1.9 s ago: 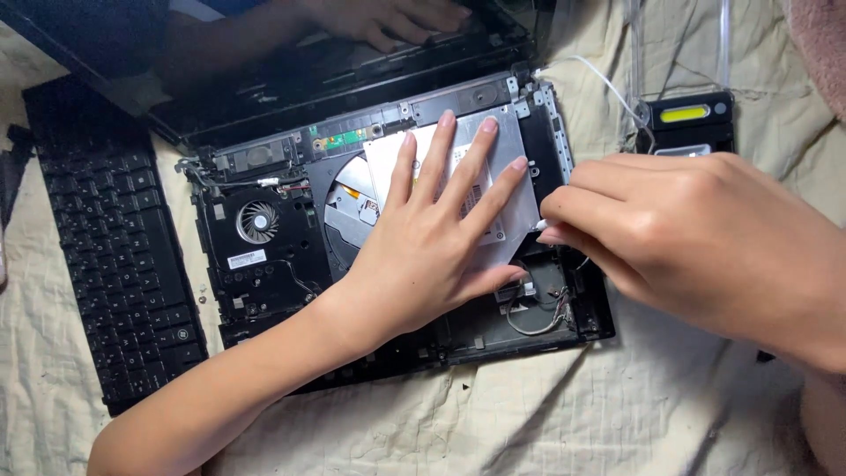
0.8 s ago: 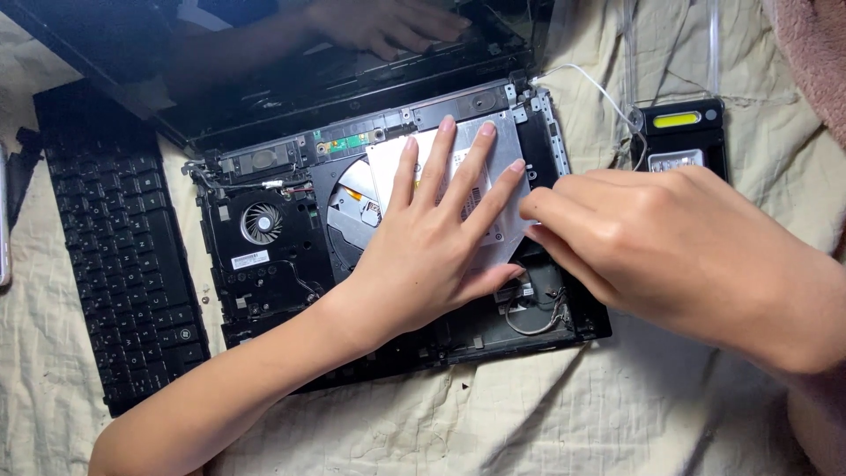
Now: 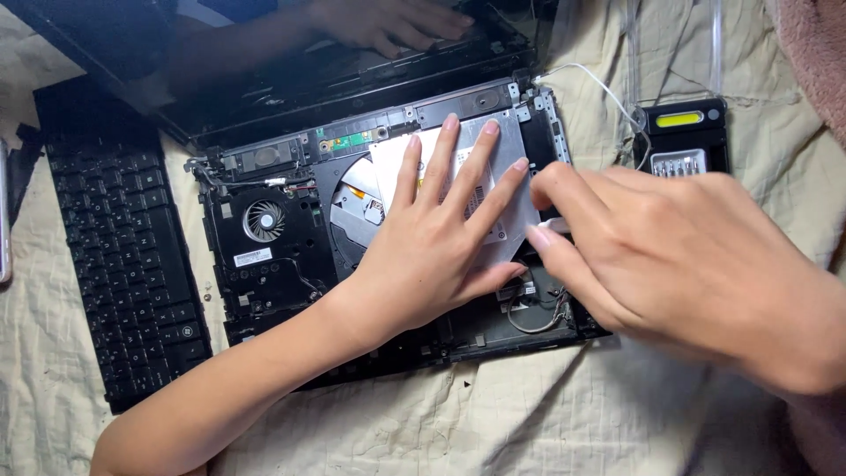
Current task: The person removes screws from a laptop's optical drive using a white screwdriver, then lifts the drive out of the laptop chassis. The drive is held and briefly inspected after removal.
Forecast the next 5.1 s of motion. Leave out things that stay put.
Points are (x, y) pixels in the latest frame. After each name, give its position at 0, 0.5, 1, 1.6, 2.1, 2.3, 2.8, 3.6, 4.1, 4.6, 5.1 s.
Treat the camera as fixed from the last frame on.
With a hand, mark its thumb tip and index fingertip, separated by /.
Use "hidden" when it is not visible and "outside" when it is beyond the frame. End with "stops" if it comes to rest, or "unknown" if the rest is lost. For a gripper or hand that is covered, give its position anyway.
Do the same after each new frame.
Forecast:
white screwdriver: (553, 226) (549, 227) (545, 228) (548, 227) (550, 226) (550, 226) (563, 217) (549, 226) (556, 224) (567, 216) (566, 220)
right hand: (543, 229)/(569, 211) (547, 242)/(564, 231) (556, 231)/(561, 220) (537, 219)/(543, 186) (537, 224)/(573, 195) (551, 234)/(574, 228) (554, 229)/(579, 210) (547, 239)/(573, 246) (550, 220)/(561, 230) (564, 223)/(547, 222) (554, 220)/(547, 217)

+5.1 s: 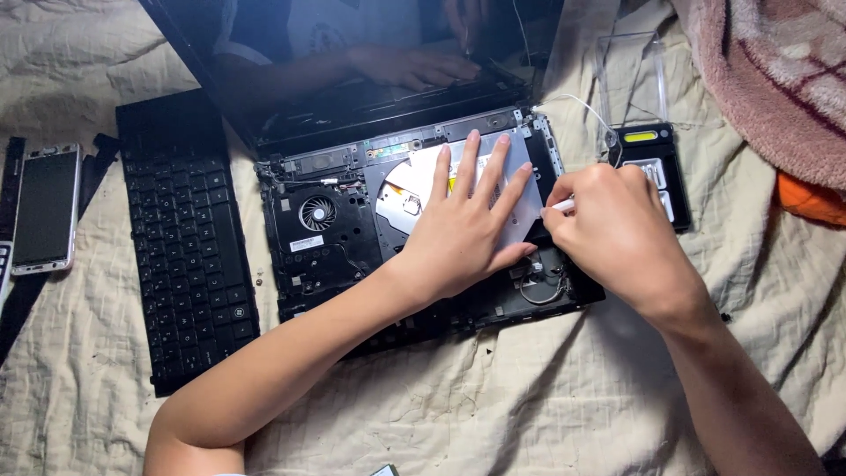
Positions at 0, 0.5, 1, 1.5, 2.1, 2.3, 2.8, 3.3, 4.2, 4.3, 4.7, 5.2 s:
white screwdriver: (562, 206) (545, 89) (543, 101) (540, 98) (541, 95) (543, 94) (570, 78) (570, 118) (568, 140) stops
right hand: (554, 205)/(547, 207) (519, 85)/(525, 95) (517, 96)/(529, 104) (514, 96)/(527, 103) (518, 92)/(528, 101) (522, 86)/(531, 97) (548, 64)/(554, 80) (541, 114)/(551, 120) (531, 138)/(544, 134) (525, 142)/(538, 138) (523, 144)/(537, 140) (515, 148)/(526, 146)

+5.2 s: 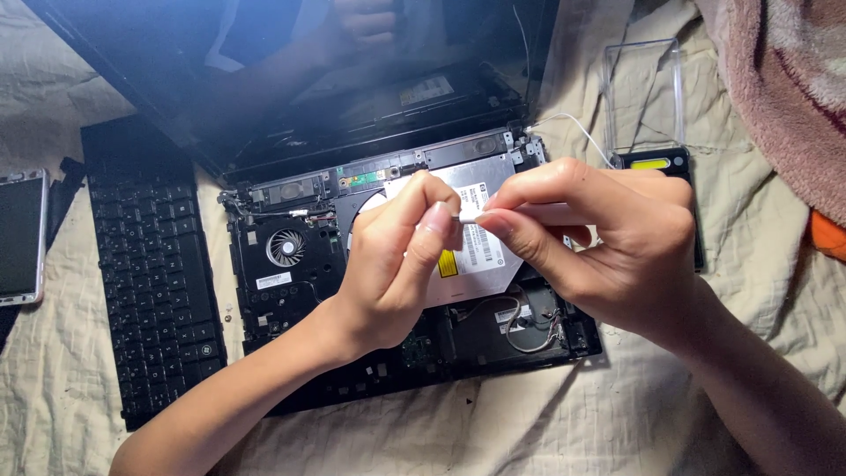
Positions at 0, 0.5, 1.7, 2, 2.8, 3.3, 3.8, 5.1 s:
white screwdriver: (545, 214) (475, 171) (386, 139) (386, 141) (368, 158) (375, 139) hidden hidden
left hand: (444, 211)/(452, 234) (328, 127)/(348, 121) (374, 160)/(366, 166) (373, 162)/(366, 170) (382, 176)/(380, 169) (395, 170)/(387, 167) (390, 185)/(370, 164) (387, 184)/(394, 189)
right hand: (484, 217)/(499, 212) (454, 189)/(459, 168) (372, 158)/(396, 150) (371, 160)/(402, 150) (365, 133)/(385, 141) (362, 145)/(383, 139) (354, 142)/(401, 138) (417, 194)/(370, 196)

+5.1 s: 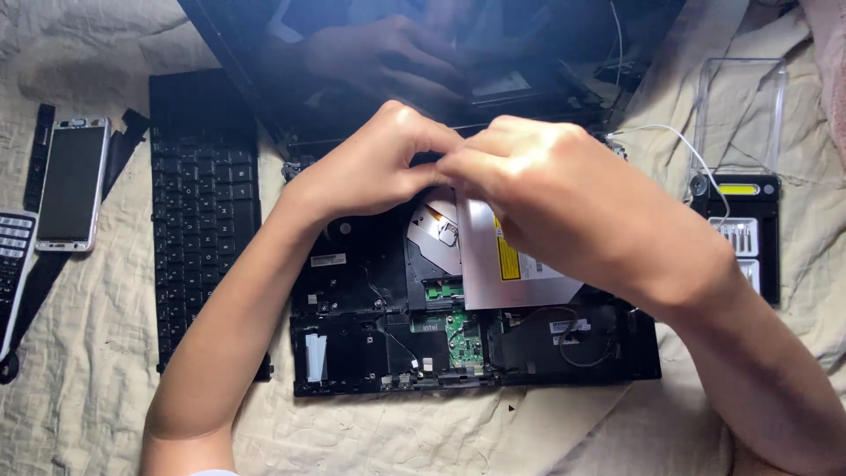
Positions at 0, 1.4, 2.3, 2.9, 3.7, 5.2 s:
left hand: (464, 179)/(471, 185) (466, 170)/(453, 164) (460, 228)/(431, 182) (461, 229)/(433, 182) (446, 219)/(416, 179) (460, 226)/(419, 191)
right hand: (505, 195)/(458, 192) (446, 141)/(479, 146) (440, 199)/(466, 164) (450, 158)/(477, 156) (462, 154)/(458, 155) unknown

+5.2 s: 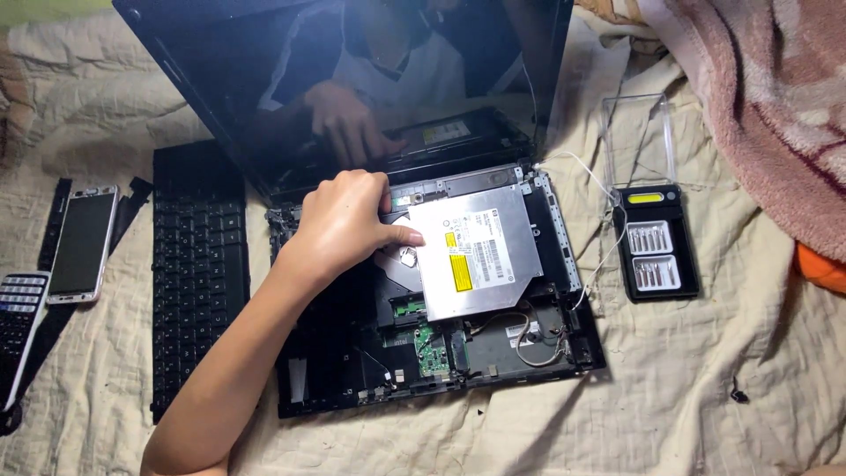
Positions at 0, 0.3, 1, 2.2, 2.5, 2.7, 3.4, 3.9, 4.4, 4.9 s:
white screwdriver: hidden hidden hidden (548, 283) (539, 265) (564, 257) (611, 350) outside (629, 211) (621, 197)
silver optical drive: (460, 255) (460, 255) (458, 253) (417, 172) (390, 175) (409, 183) (444, 194) (437, 179) (407, 155) (465, 187)
left hand: (420, 243)/(383, 217) (417, 240)/(381, 214) (489, 337)/(485, 200) (413, 191)/(404, 120) (308, 133)/(433, 130) (320, 142)/(446, 135) (346, 166)/(419, 139) (394, 214)/(403, 209) (399, 226)/(368, 175) (431, 179)/(426, 190)

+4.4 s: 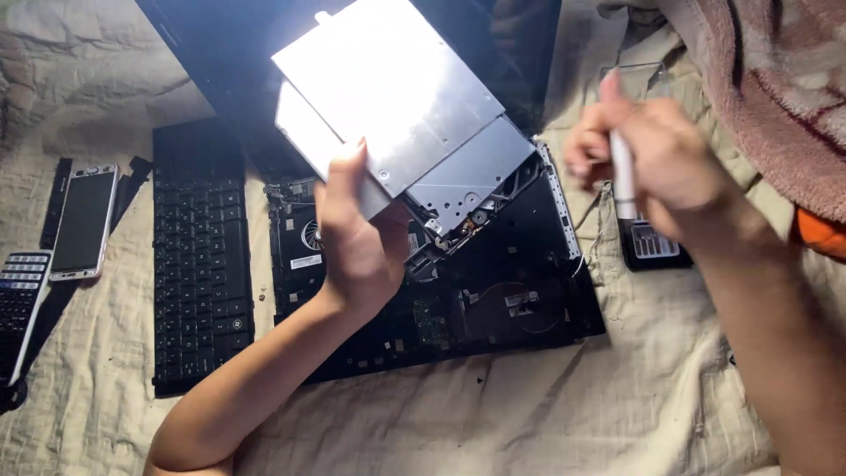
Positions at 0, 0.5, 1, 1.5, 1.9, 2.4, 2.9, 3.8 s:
white screwdriver: (623, 175) (615, 163) (609, 152) (601, 141) (575, 166) (615, 153) stops
silver optical drive: (403, 126) (461, 159) (486, 221) (476, 174) (477, 206) (499, 206) stops
left hand: (395, 194)/(365, 144) (427, 147)/(422, 161) (427, 137)/(475, 158) (389, 182)/(401, 174) (408, 214)/(408, 205) (406, 210)/(411, 201) (416, 220)/(374, 235) (409, 217)/(391, 221)
right hand: (611, 79)/(602, 162) (559, 127)/(535, 148) (564, 153)/(548, 146) (567, 170)/(549, 134) (533, 183)/(593, 170) (577, 170)/(572, 162) (586, 171)/(588, 162) (584, 166)/(582, 142)

